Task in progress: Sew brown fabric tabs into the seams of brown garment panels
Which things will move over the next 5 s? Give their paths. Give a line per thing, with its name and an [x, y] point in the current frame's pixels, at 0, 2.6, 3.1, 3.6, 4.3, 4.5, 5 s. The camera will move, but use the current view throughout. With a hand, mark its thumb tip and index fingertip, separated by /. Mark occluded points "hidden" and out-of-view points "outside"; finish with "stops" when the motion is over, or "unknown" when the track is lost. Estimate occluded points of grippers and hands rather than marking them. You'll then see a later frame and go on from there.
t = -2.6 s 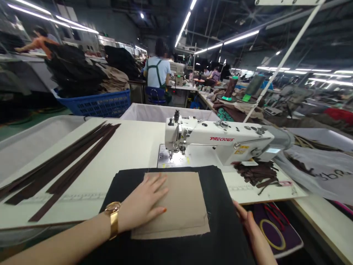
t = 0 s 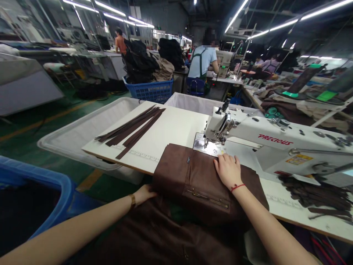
brown garment panel with black backing and zip pocket: [193, 193] [235, 177] [236, 177] [239, 174] [238, 173] [240, 176] [241, 186]
long brown fabric strip: hidden hidden hidden hidden [145, 119] [157, 132] [187, 165]
right hand: [216, 160]/[217, 160] [205, 162]/[206, 152] stops

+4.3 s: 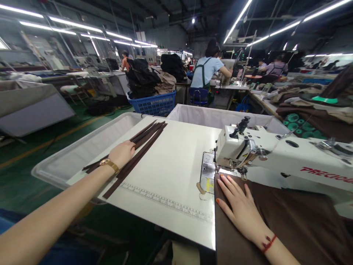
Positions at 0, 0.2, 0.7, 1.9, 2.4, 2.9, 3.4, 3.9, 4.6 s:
brown garment panel with black backing and zip pocket: [273, 225] [276, 229] [282, 252] [277, 260] [275, 250] [273, 226] [273, 220] [272, 221] [268, 218]
long brown fabric strip: [141, 141] [153, 159] [194, 208] [204, 232] [209, 223] [217, 211] [219, 208] stops
left hand: [139, 148]/[138, 148] [152, 164]/[155, 163] [185, 195]/[200, 185] [197, 232]/[209, 210] [206, 196]/[217, 191] [206, 193]/[218, 190] [207, 193]/[219, 189] [210, 192]/[220, 187] [213, 190]/[220, 185]

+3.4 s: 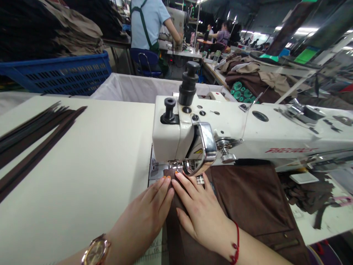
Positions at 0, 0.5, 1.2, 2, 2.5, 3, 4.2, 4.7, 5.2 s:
brown garment panel with black backing and zip pocket: [234, 213] [233, 215] [229, 213] [236, 254] outside hidden outside [232, 237] [221, 222]
long brown fabric strip: [173, 225] [173, 225] [173, 225] outside outside outside outside [173, 250] [172, 229]
left hand: [158, 205]/[174, 191] [162, 202]/[175, 189] [165, 197]/[175, 185] [166, 264]/[181, 240] outside outside outside outside [167, 235]/[177, 223]
right hand: [177, 208]/[171, 182] [179, 207]/[171, 181] [179, 202]/[172, 177] [186, 232]/[179, 198] outside/[189, 228] unknown

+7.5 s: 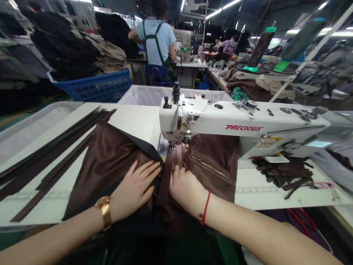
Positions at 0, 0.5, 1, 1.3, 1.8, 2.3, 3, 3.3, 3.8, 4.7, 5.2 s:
brown garment panel with black backing and zip pocket: [163, 177] [153, 173] [153, 174] [154, 176] [153, 174] [152, 170] [152, 171] [152, 171] [154, 170] [151, 168] [150, 169]
long brown fabric strip: [167, 173] [166, 177] [168, 175] [170, 174] [168, 174] [167, 163] [166, 164] [168, 170] [167, 176] [167, 163] [167, 164]
left hand: [153, 185]/[163, 169] [156, 187]/[163, 178] [156, 192]/[169, 186] [166, 193]/[170, 195] [164, 182]/[170, 184] [164, 167]/[171, 171] [167, 176]/[172, 176] [166, 180]/[167, 187] [154, 210]/[167, 193] [157, 217]/[170, 190] [157, 219]/[169, 190]
right hand: [177, 179]/[174, 172] [170, 186]/[169, 179] [182, 190]/[172, 182] [187, 189]/[178, 183] [174, 187]/[170, 186] [166, 176]/[172, 172] [172, 173]/[170, 176] [170, 181]/[172, 186] [176, 203]/[169, 196] [168, 171]/[175, 177] [168, 170]/[175, 174]

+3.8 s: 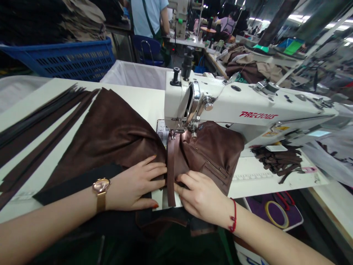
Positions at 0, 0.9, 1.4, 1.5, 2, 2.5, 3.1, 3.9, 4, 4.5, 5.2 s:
brown garment panel with black backing and zip pocket: [154, 162] [152, 160] [150, 161] [151, 159] [151, 158] [151, 159] [151, 160] [152, 160] [153, 158] [151, 152] [146, 138]
long brown fabric strip: [171, 168] [172, 154] [171, 156] [171, 156] [172, 156] [172, 158] [171, 168] [174, 170] [173, 169] [173, 165] [173, 152]
left hand: [158, 205]/[170, 186] [161, 211]/[174, 182] [161, 213]/[173, 182] [161, 212]/[173, 182] [160, 210]/[174, 182] [160, 210]/[173, 183] [157, 202]/[170, 182] [161, 212]/[175, 182] [162, 211]/[175, 181] [161, 195]/[174, 172] [161, 167]/[173, 153]
right hand: [182, 196]/[173, 188] [173, 163]/[181, 170] [171, 162]/[180, 166] [171, 162]/[179, 167] [171, 163]/[176, 168] [172, 168]/[177, 172] [178, 195]/[169, 182] [189, 192]/[178, 182] [189, 192]/[178, 181] [188, 181]/[177, 173] [186, 161]/[176, 153]

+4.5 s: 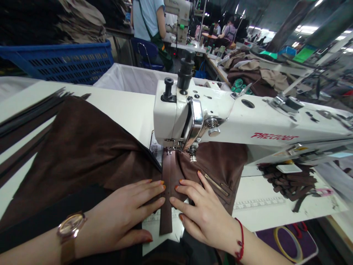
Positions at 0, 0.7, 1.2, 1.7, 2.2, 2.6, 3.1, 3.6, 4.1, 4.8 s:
brown garment panel with black backing and zip pocket: [141, 173] [136, 155] [131, 146] [131, 143] [131, 143] [131, 148] [131, 188] [142, 188] [149, 162] [147, 161]
long brown fabric strip: [167, 190] [168, 173] [167, 166] [167, 167] [167, 166] [168, 165] [172, 157] [169, 155] [168, 153] [170, 159]
left hand: [149, 234]/[167, 201] [151, 192]/[167, 174] [153, 175]/[166, 162] [156, 171]/[167, 158] [154, 172]/[167, 158] [156, 174]/[168, 160] [178, 181]/[177, 163] [153, 169]/[167, 159] [159, 172]/[169, 158] [158, 170]/[169, 159]
right hand: [184, 214]/[171, 202] [182, 184]/[171, 174] [183, 170]/[171, 161] [182, 170]/[176, 166] [182, 170]/[175, 164] [204, 178]/[199, 162] [178, 164]/[173, 162] [176, 162]/[172, 160] [182, 160]/[182, 165] [184, 157]/[185, 166]

